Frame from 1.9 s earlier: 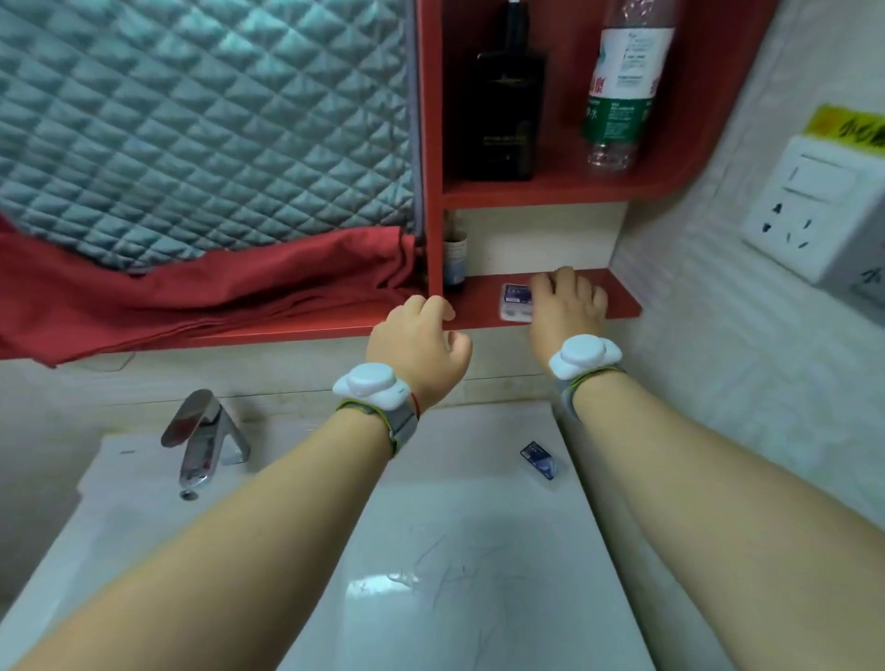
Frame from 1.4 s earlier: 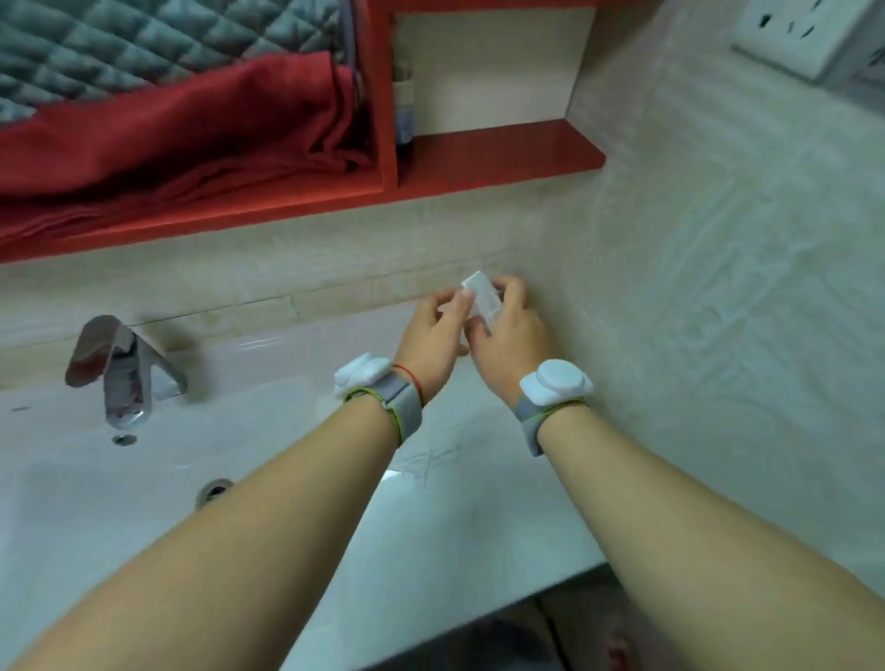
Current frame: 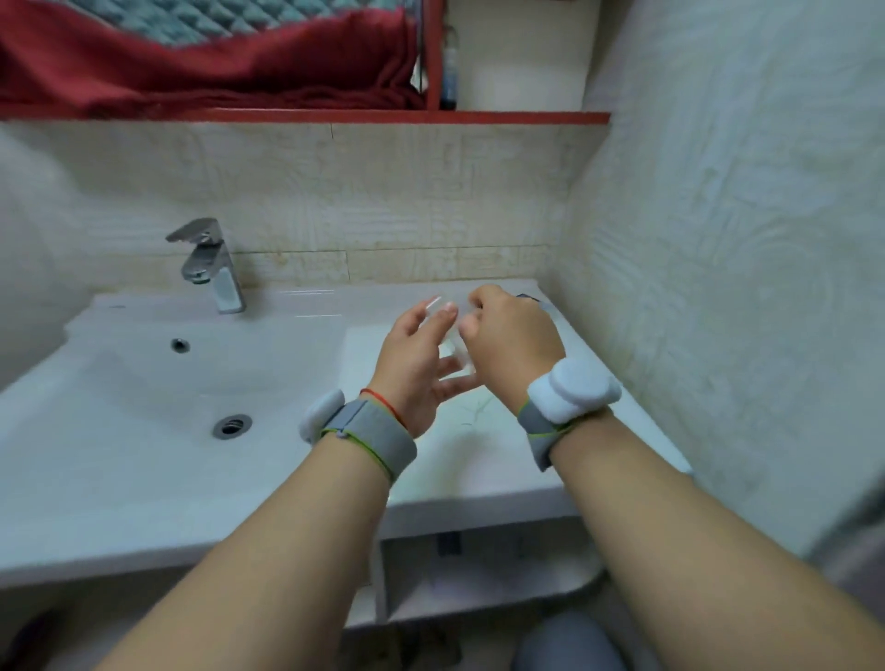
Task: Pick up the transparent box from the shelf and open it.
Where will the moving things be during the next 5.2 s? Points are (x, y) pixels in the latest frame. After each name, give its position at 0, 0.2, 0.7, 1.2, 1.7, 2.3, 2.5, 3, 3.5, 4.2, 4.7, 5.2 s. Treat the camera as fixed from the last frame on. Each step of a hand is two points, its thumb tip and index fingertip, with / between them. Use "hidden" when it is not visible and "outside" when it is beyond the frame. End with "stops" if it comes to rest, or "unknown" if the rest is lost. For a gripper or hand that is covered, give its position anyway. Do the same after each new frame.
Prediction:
clear plastic floss box: (454, 329) (450, 332) (441, 300) (441, 295) (437, 301) (405, 304) (407, 304) (429, 306) (436, 306) (441, 310) (397, 295) (471, 323)
pile of white floss picks: hidden hidden (435, 320) (433, 324) (437, 332) (455, 398) stops
left hand: (457, 305)/(452, 299) (444, 310)/(441, 309) (421, 292)/(442, 288) (429, 286)/(447, 283) (426, 294)/(440, 296) (380, 297)/(391, 292) (381, 296)/(391, 293) (416, 294)/(427, 287) (427, 292)/(440, 284) (434, 293)/(450, 285) (372, 288)/(382, 287) (434, 314)/(465, 316)
right hand: (469, 306)/(469, 298) (475, 303)/(472, 297) (453, 302)/(447, 300) (434, 315)/(441, 306) (434, 307)/(440, 311) (455, 319)/(460, 329) (455, 323)/(462, 335) (429, 316)/(430, 305) (438, 312)/(440, 314) (440, 323)/(441, 322) (441, 336)/(446, 339) (502, 310)/(506, 320)

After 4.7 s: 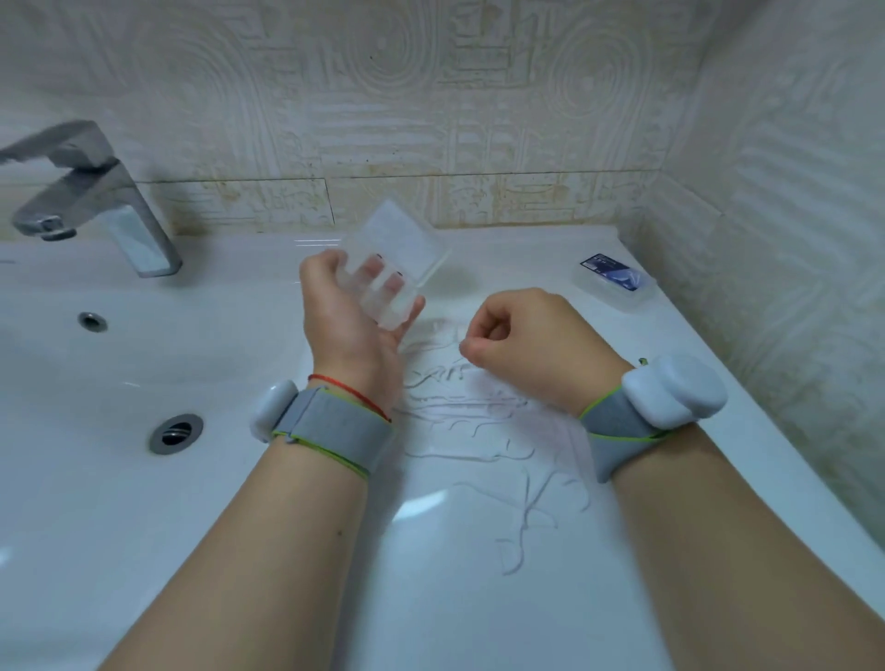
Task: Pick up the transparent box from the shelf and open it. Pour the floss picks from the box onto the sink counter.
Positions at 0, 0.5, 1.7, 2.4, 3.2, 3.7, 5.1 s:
clear plastic floss box: (390, 263) (527, 350) hidden hidden hidden hidden hidden
pile of white floss picks: (463, 401) (463, 401) (463, 401) (463, 401) (455, 358) (507, 383) (509, 391)
left hand: (342, 254)/(364, 248) (448, 333)/(514, 331) outside outside (416, 383)/(399, 349) (486, 369)/(462, 351) (563, 443)/(485, 341)
right hand: (464, 341)/(473, 346) (600, 329)/(600, 340) outside outside (450, 446)/(472, 370) (547, 338)/(575, 320) (498, 347)/(488, 338)

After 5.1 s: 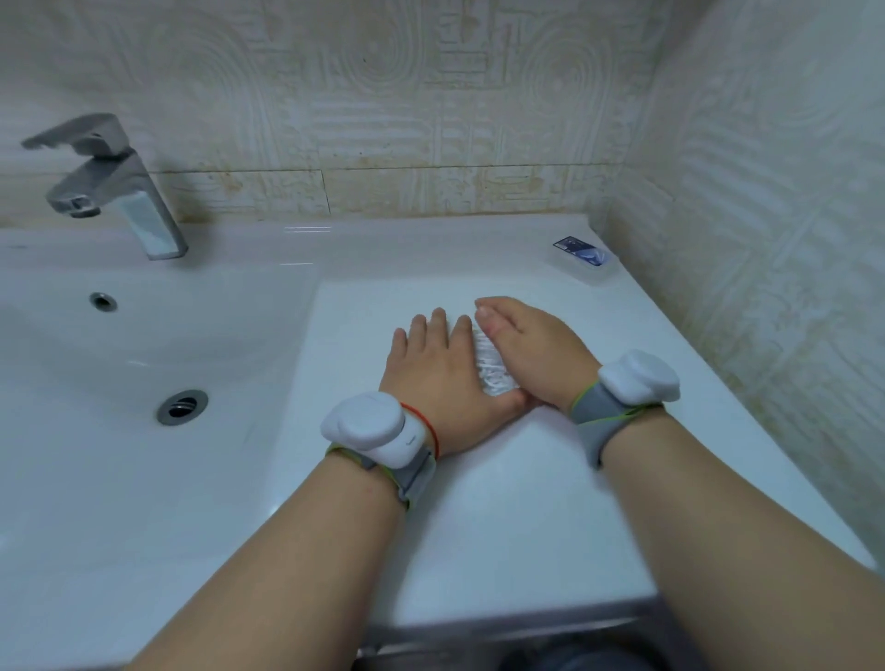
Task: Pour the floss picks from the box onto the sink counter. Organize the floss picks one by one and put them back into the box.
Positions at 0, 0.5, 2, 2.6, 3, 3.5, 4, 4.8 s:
clear plastic box with blue label: (584, 256) (584, 256) (575, 242) (464, 255) (464, 261) (463, 256) (462, 285) (462, 285)
pile of white floss picks: (492, 360) (495, 366) (480, 387) (480, 387) (480, 387) (480, 387) (480, 387) (480, 363)
left hand: (536, 386)/(469, 307) (540, 391)/(485, 338) (555, 239)/(541, 216) (444, 239)/(444, 234) (447, 243)/(448, 231) (432, 258)/(425, 248) (421, 295)/(404, 275) (510, 377)/(459, 335)
right hand: (480, 309)/(471, 305) (486, 290)/(475, 290) (565, 263)/(573, 243) (456, 259)/(452, 246) (503, 238)/(493, 235) (510, 257)/(509, 245) (492, 271)/(501, 256) (487, 328)/(468, 324)

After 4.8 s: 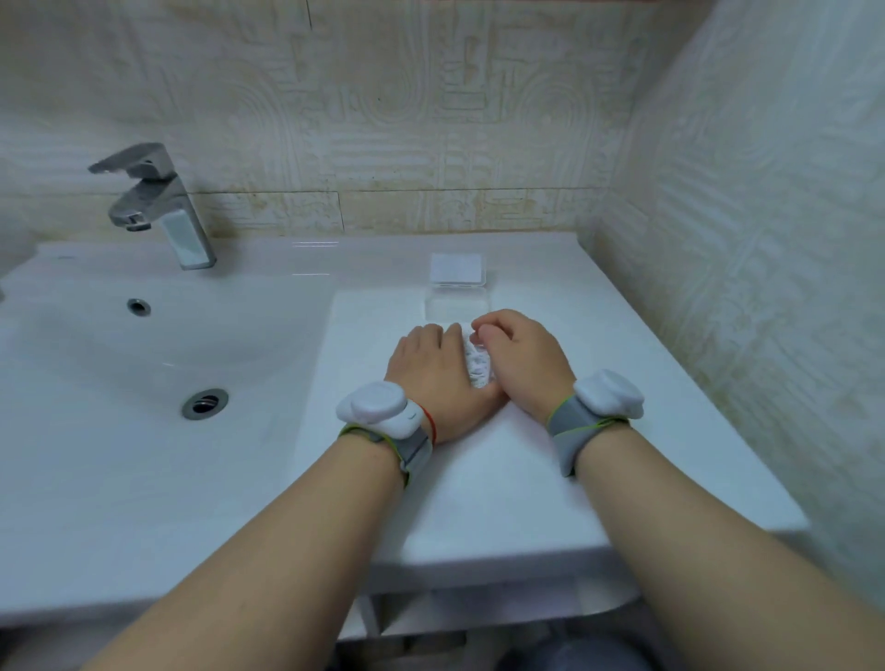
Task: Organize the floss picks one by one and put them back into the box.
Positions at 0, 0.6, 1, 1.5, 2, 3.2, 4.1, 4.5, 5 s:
pile of white floss picks: (478, 361) (485, 371) (476, 350) (475, 353) (471, 360) (481, 332) stops
small bunch of white floss picks: hidden hidden hidden hidden hidden (495, 252) (486, 252) (463, 261) (463, 243)
left hand: (504, 368)/(459, 335) (522, 394)/(454, 327) (495, 359)/(470, 335) (481, 361)/(452, 324) (464, 341)/(459, 331) (483, 251)/(483, 230) (464, 252)/(459, 249) (465, 254)/(462, 246) (470, 252)/(482, 255)
right hand: (484, 328)/(467, 325) (494, 320)/(486, 318) (483, 327)/(470, 311) (499, 352)/(479, 322) (483, 344)/(474, 335) (503, 233)/(497, 239) (505, 239)/(505, 245) (473, 257)/(476, 262) (476, 254)/(467, 266)

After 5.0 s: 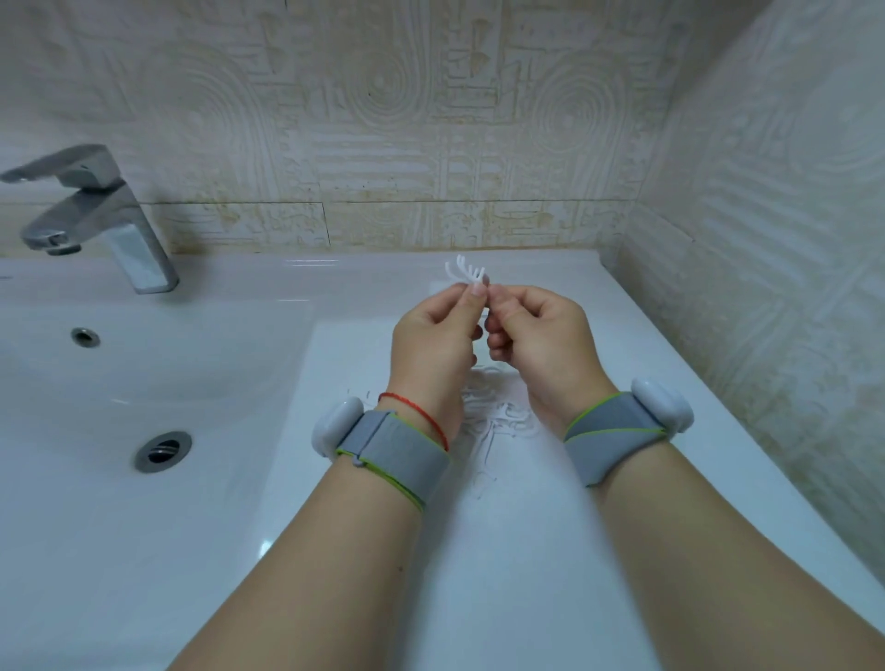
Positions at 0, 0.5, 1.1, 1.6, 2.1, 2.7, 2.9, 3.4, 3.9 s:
small bunch of white floss picks: (470, 274) (494, 280) (503, 286) (507, 289) (497, 300) (493, 302) (493, 304) (490, 301) (481, 317)
left hand: (479, 287)/(494, 290) (491, 291)/(507, 296) (510, 306)/(528, 308) (508, 304)/(524, 309) (500, 304)/(516, 309) (483, 306)/(492, 305) (485, 302)/(505, 312) (475, 311)/(484, 338) (464, 319)/(474, 322)
right hand: (487, 288)/(475, 303) (485, 280)/(476, 278) (514, 264)/(489, 268) (522, 259)/(502, 270) (502, 271)/(485, 268) (503, 284)/(495, 275) (503, 286)/(498, 270) (497, 289)/(499, 271) (489, 303)/(483, 297)

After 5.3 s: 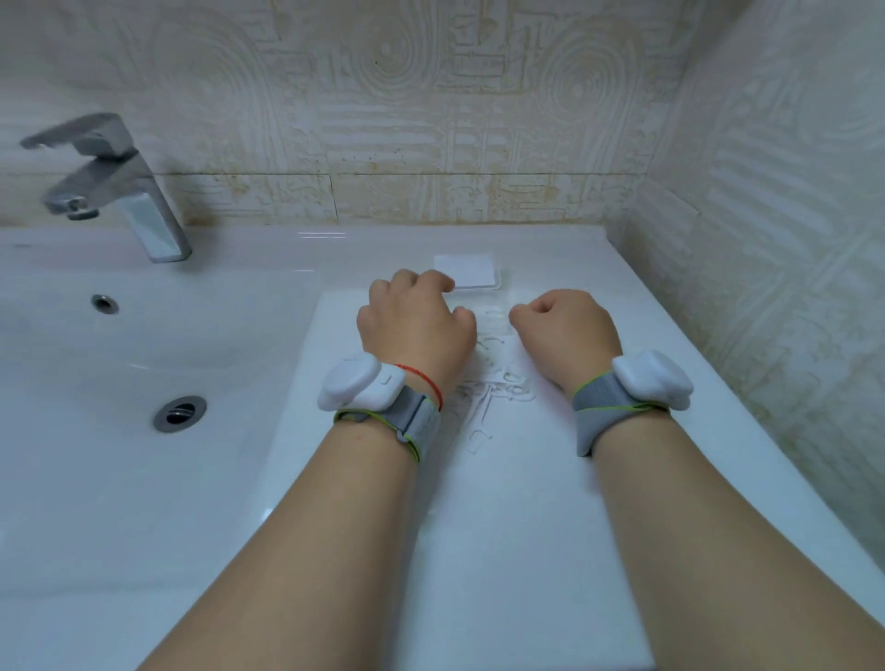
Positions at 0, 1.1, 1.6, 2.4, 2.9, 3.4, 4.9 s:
pile of white floss picks: (492, 385) (481, 392) (511, 370) (502, 393) stops
few white floss picks: hidden hidden hidden (492, 350) (496, 339) (496, 333) (491, 278)
left hand: (454, 303)/(447, 277) (511, 397)/(481, 357) (515, 379)/(481, 332) (469, 345)/(477, 340) (474, 337)/(482, 332) (470, 327)/(475, 328) (457, 267)/(463, 275)
right hand: (524, 308)/(530, 328) (487, 346)/(473, 321) (533, 336)/(516, 321) (519, 331)/(499, 324) (519, 308)/(505, 297) (513, 302)/(505, 292) (507, 260)/(497, 249)

